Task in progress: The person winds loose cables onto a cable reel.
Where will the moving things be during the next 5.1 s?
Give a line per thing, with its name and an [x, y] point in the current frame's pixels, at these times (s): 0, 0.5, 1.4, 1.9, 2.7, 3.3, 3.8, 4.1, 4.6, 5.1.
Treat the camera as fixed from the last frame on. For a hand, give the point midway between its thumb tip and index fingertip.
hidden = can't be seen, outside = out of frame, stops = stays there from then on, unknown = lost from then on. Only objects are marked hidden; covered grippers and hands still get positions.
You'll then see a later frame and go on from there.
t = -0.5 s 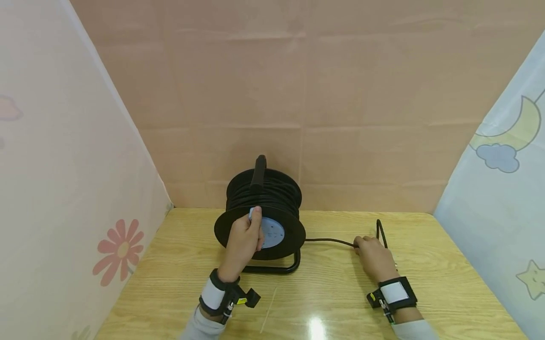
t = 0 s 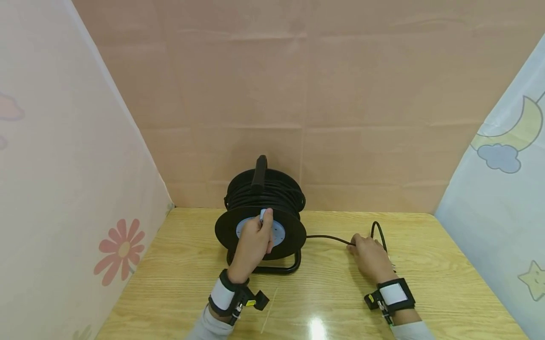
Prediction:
black cable with white plug: [355, 245] [345, 248] [337, 249] [338, 246] [345, 231] [344, 232] [341, 235] [338, 240] [335, 245] [331, 254]
left hand: [274, 227] [291, 233] [308, 247] [310, 252] [310, 254] [309, 260] [302, 267] [295, 269] [285, 273] [272, 273]
right hand: [355, 250] [343, 256] [333, 254] [334, 252] [367, 239] [363, 241] [359, 246] [355, 250] [351, 255] [346, 261]

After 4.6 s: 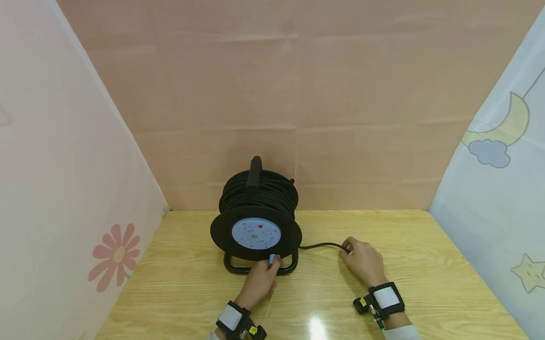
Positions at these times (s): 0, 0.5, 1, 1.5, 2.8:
black cable with white plug: [331, 244] [328, 253] [325, 256] [322, 259] [305, 256]
left hand: [281, 273] [269, 273] [258, 273] [247, 269] [224, 253]
right hand: [348, 253] [343, 259] [337, 259] [329, 261] [304, 261]

